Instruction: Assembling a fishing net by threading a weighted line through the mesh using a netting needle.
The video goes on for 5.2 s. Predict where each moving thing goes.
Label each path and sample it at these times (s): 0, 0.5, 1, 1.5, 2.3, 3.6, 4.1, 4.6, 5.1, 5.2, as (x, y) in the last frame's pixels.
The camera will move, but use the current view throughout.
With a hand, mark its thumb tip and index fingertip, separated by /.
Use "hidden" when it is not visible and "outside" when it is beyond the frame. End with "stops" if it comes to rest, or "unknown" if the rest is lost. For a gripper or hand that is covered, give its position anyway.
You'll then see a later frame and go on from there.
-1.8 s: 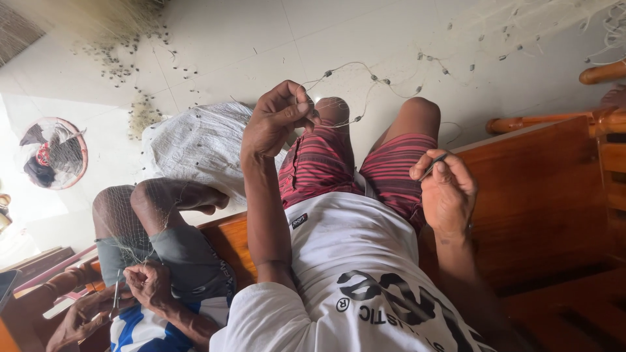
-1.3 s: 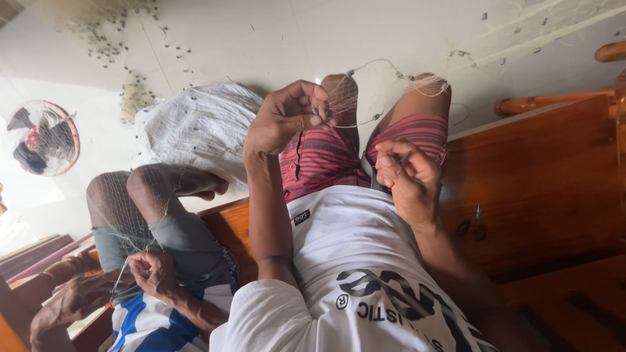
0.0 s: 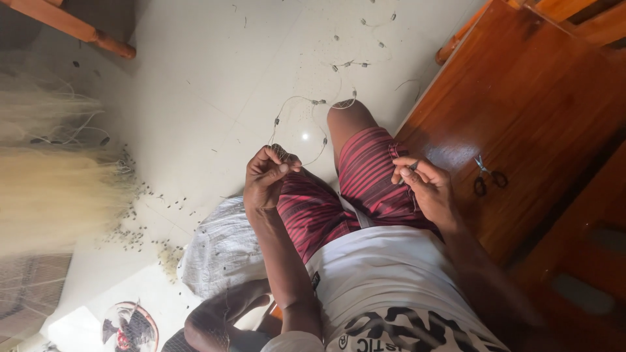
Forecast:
black-handled scissors: (487, 176) (487, 176) (487, 176) (487, 176) (491, 174) (397, 182) (304, 224) (295, 212) stops
dark netting needle: (407, 174) (369, 182) (325, 191) (271, 201) (262, 219) (263, 210) (252, 227) (264, 250) stops
fishing net with weighted line: (299, 122) (302, 119) (303, 119) (299, 128) (290, 140) (296, 132) (284, 148) (291, 160) stops
left hand: (288, 167)/(280, 165) (295, 164)/(287, 162) (288, 160)/(285, 159) (287, 169)/(279, 171) (282, 184)/(273, 184) (284, 177)/(278, 172) (278, 192)/(269, 186) (290, 207)/(283, 197) stops
right hand: (400, 170)/(394, 161) (390, 190)/(385, 183) (294, 208)/(287, 207) (269, 215)/(267, 213) (490, 182)/(490, 176) (417, 198)/(390, 171) (320, 237)/(305, 212) (322, 207)/(309, 194) (327, 204)/(311, 195) (326, 204)/(310, 195)

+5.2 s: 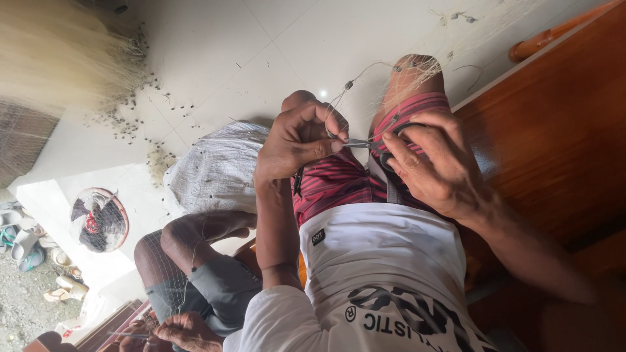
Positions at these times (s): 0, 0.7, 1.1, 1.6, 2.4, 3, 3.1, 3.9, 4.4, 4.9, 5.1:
black-handled scissors: (377, 144) (376, 143) (375, 143) (374, 144) (517, 180) (524, 169) stops
dark netting needle: (297, 181) (298, 180) (298, 180) (298, 181) (301, 146) (308, 149) (315, 147) (358, 134) (390, 124) (412, 107) (408, 114)
fishing net with weighted line: (370, 93) (369, 88) (371, 92) (371, 92) (365, 68) (361, 63) (357, 69) (377, 71) (373, 76) (376, 79) (379, 81)
left hand: (345, 145)/(340, 130) (346, 145)/(341, 130) (346, 145)/(340, 132) (346, 147)/(341, 134) (330, 103)/(324, 106) (330, 98)/(322, 98) (326, 103)/(319, 102) (345, 109)/(336, 108) (345, 128)/(333, 119) (345, 129)/(334, 122) (351, 133)/(338, 123)
right hand: (390, 153)/(380, 135) (393, 151)/(380, 138) (394, 150)/(380, 139) (396, 150)/(381, 140) (507, 186)/(518, 184) (309, 179)/(314, 147) (302, 164)/(296, 146) (538, 196)/(526, 171) (413, 118)/(402, 109) (444, 105)/(434, 88) (434, 113)/(423, 100)

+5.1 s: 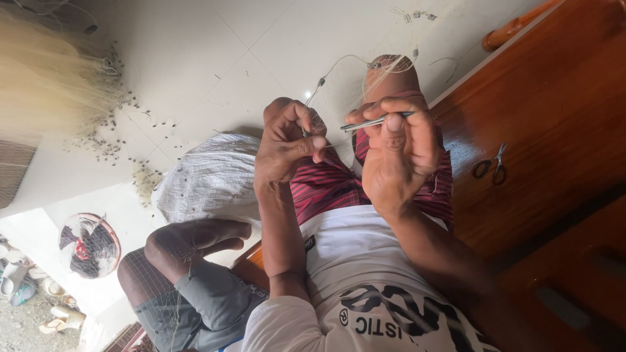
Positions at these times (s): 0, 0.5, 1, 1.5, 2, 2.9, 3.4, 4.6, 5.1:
dark netting needle: (376, 121) (380, 130) (377, 139) (406, 134) (442, 146) (473, 147) (476, 146) (319, 148) (298, 175)
fishing net with weighted line: (347, 88) (350, 92) (349, 90) (355, 92) (350, 96) (337, 105) (337, 104) (334, 105) (339, 101)
left hand: (325, 141)/(312, 133) (323, 141)/(321, 132) (319, 136)/(319, 130) (323, 135)/(327, 133) (323, 140)/(325, 136) (316, 142)/(316, 143) (315, 141)/(315, 143) (313, 144)/(314, 142) (312, 147)/(317, 144)
right hand: (400, 118)/(389, 106) (395, 128)/(385, 116) (389, 135)/(379, 127) (430, 119)/(420, 110) (470, 133)/(460, 124) (498, 136)/(493, 134) (503, 136)/(499, 132) (328, 148)/(319, 137) (283, 194)/(275, 189)

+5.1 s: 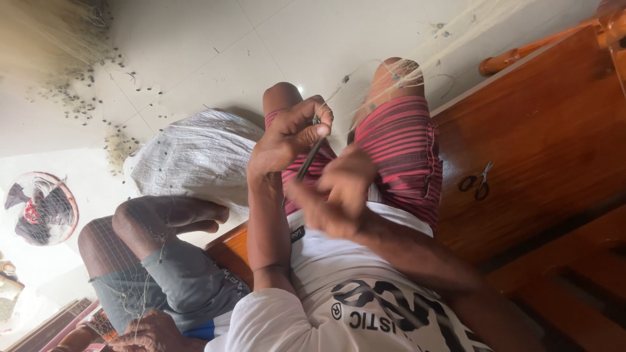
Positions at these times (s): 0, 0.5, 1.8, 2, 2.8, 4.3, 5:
dark netting needle: (310, 158) (325, 163) (361, 182) (368, 186) hidden hidden (338, 135)
fishing net with weighted line: (362, 90) (353, 88) (355, 96) (357, 94) (355, 90) (364, 99) (346, 86)
left hand: (327, 132)/(331, 130) (319, 133)/(320, 129) (323, 139)/(325, 139) (324, 137)/(326, 137) (322, 124)/(326, 128) (324, 138)/(317, 126) (308, 117)/(303, 113)
right hand: (296, 174)/(288, 168) (325, 158)/(326, 143) (349, 209)/(344, 205) (380, 190)/(372, 175) (333, 195)/(325, 190) (317, 191)/(309, 165) (353, 138)/(338, 126)

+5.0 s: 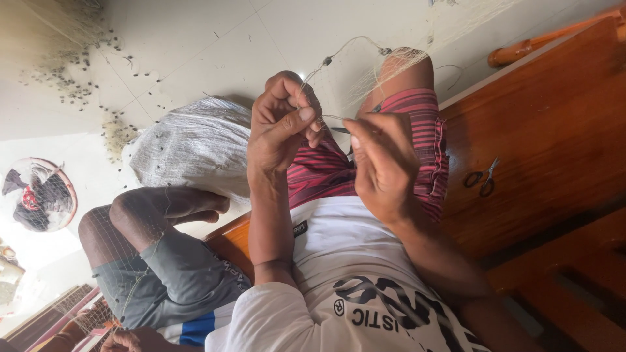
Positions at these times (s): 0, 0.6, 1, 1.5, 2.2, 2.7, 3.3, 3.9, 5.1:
dark netting needle: (344, 131) (345, 132) (335, 130) (335, 123) (352, 132) (343, 190) (356, 155) (255, 48) (352, 138)
fishing net with weighted line: (354, 78) (353, 77) (356, 79) (361, 74) (365, 85) (361, 79) (361, 77) (419, 63) (377, 91)
left hand: (313, 111)/(308, 106) (315, 111)/(309, 107) (317, 113)/(311, 109) (322, 110)/(317, 107) (326, 117)/(320, 115) (318, 106)/(313, 110) (321, 101)/(310, 106) (328, 140)/(322, 129) (335, 122)/(331, 125)
right hand: (360, 134)/(345, 121) (367, 128)/(349, 133) (350, 126)/(340, 127) (319, 145)/(314, 133) (366, 135)/(355, 127) (357, 176)/(349, 185) (369, 148)/(353, 146) (270, 64)/(252, 57) (366, 140)/(354, 131)

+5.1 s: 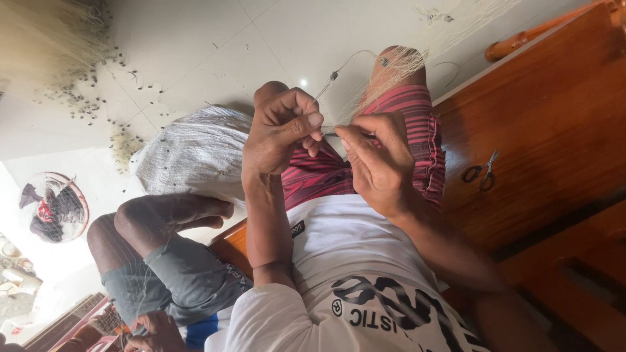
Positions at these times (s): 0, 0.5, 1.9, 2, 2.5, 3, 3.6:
dark netting needle: (335, 134) (335, 135) (363, 156) (357, 154) (344, 182) hidden hidden
fishing net with weighted line: (360, 88) (360, 89) (362, 86) (359, 87) (349, 89) (344, 95) (346, 84)
left hand: (321, 119)/(317, 123) (320, 122)/(318, 123) (324, 125)/(317, 120) (323, 124)/(314, 121) (317, 125)/(303, 124) (314, 137)/(304, 130) (319, 128)/(314, 130)
right hand: (348, 135)/(336, 127) (349, 133)/(338, 127) (358, 162)/(354, 157) (348, 154)/(346, 151) (328, 176)/(326, 174) (318, 189)/(312, 194) (323, 186)/(316, 190)

